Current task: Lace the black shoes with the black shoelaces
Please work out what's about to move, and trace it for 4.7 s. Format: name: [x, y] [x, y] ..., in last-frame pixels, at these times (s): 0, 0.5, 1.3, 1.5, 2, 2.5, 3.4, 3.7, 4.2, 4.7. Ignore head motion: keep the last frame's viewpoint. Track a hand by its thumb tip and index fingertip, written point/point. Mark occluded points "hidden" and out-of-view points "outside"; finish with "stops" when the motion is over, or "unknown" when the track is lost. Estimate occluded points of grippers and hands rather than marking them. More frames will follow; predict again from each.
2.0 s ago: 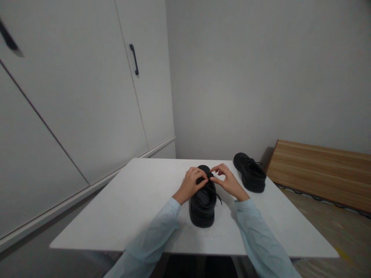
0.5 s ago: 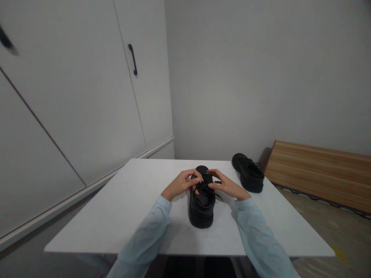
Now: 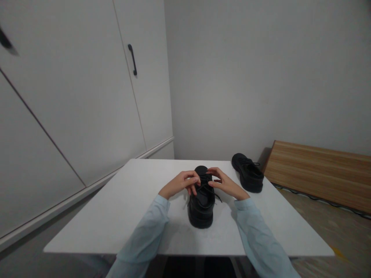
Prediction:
left hand: [200, 178]/[199, 183] [199, 173]/[197, 174] [198, 173]/[197, 175] [197, 173]/[195, 175] [195, 173]/[193, 176] [193, 174]/[192, 177] [201, 175]/[202, 174] [202, 176]/[202, 178] [199, 173]/[199, 175] [199, 173]/[198, 176]
right hand: [209, 182]/[208, 171] [210, 173]/[210, 175] [209, 172]/[210, 174] [210, 173]/[211, 175] [211, 173]/[213, 176] [211, 175]/[214, 177] [212, 175]/[208, 177] [207, 175]/[208, 177] [210, 173]/[211, 176] [208, 173]/[209, 173]

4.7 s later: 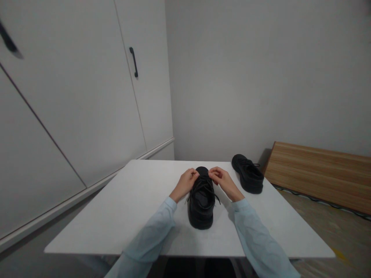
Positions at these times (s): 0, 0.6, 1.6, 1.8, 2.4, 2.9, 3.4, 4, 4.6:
left hand: [199, 174]/[198, 177] [198, 175]/[196, 178] [195, 178]/[195, 182] [194, 180]/[194, 182] [192, 179]/[193, 182] [199, 175]/[198, 171] [204, 180]/[202, 181] [199, 176]/[195, 179] [204, 179]/[202, 178]
right hand: [208, 175]/[209, 175] [210, 178]/[209, 179] [215, 183]/[217, 186] [215, 184]/[217, 186] [216, 184]/[217, 187] [212, 175]/[212, 177] [206, 178]/[210, 181] [212, 176]/[215, 179] [207, 176]/[212, 180]

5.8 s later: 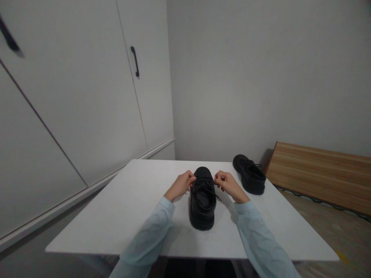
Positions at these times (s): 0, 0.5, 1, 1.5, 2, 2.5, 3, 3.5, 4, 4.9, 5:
left hand: [195, 178]/[194, 181] [195, 183]/[192, 185] [194, 184]/[191, 187] [197, 182]/[196, 182] [206, 189]/[200, 184] [204, 185]/[201, 186] [208, 185]/[205, 185] [208, 185]/[205, 180] [206, 183]/[206, 180] [197, 172]/[196, 174] [192, 168]/[191, 172]
right hand: [214, 181]/[221, 184] [215, 183]/[221, 185] [216, 185]/[221, 186] [214, 176]/[216, 177] [207, 194]/[209, 188] [208, 193]/[208, 189] [208, 182]/[206, 182] [208, 180]/[207, 181] [208, 181]/[209, 181] [218, 173]/[218, 178] [222, 171]/[223, 177]

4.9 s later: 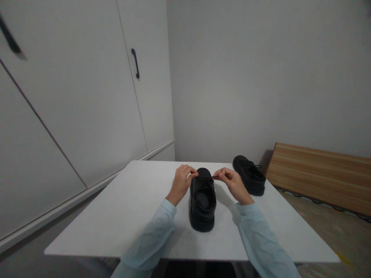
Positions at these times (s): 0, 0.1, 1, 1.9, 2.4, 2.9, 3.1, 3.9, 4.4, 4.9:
left hand: [197, 173]/[196, 176] [192, 169]/[192, 173] [185, 164]/[185, 169] [179, 162]/[179, 167] [204, 188]/[199, 181] [202, 188]/[199, 181] [202, 189]/[199, 181] [203, 189]/[198, 185] [204, 188]/[198, 186] [198, 185]/[197, 183]
right hand: [218, 174]/[218, 179] [222, 172]/[223, 178] [227, 166]/[227, 175] [223, 173]/[228, 183] [222, 171]/[226, 177] [209, 185]/[213, 185] [208, 191]/[213, 192] [217, 191]/[215, 202] [208, 185]/[202, 185] [207, 180]/[202, 181]

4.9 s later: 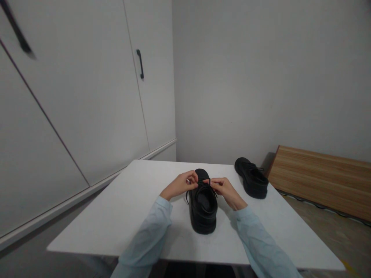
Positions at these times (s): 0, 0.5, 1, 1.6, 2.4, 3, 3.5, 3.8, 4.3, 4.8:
left hand: [199, 186]/[198, 184] [195, 182]/[199, 184] [201, 180]/[203, 179] [203, 180]/[203, 181] [205, 183]/[204, 183] [203, 183]/[204, 183] [201, 183]/[201, 184] [198, 185]/[199, 187] [194, 187]/[194, 189] [199, 183]/[195, 188]
right hand: [208, 182]/[203, 182] [209, 183]/[204, 182] [209, 182]/[203, 183] [207, 181]/[204, 181] [207, 183]/[204, 184] [206, 183]/[206, 184] [209, 180]/[210, 183] [210, 180]/[211, 183] [213, 183]/[214, 186] [211, 181]/[213, 186]

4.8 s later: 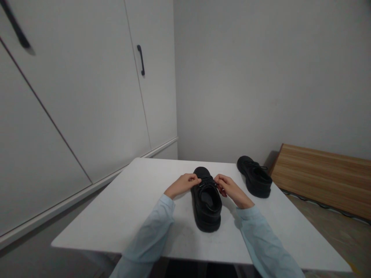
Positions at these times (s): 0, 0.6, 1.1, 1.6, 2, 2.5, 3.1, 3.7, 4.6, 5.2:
black leather shoe: [206, 200] [206, 200] [206, 200] [206, 200] [203, 199] [205, 198] [220, 179] [232, 172] stops
black shoelace: [208, 181] [207, 182] [207, 182] [207, 181] [207, 181] [207, 182] [222, 164] [235, 162] stops
left hand: [201, 181]/[198, 186] [201, 187]/[196, 188] [201, 187]/[195, 189] [192, 170]/[192, 172] [193, 176]/[193, 177] [188, 178]/[189, 178] stops
right hand: [214, 180]/[216, 185] [212, 179]/[219, 186] [213, 180]/[220, 186] [219, 170]/[219, 172] [205, 207]/[206, 201] [203, 218]/[203, 214] [219, 190]/[222, 186] [234, 178]/[237, 176] [229, 175]/[229, 169] [190, 201]/[191, 204]

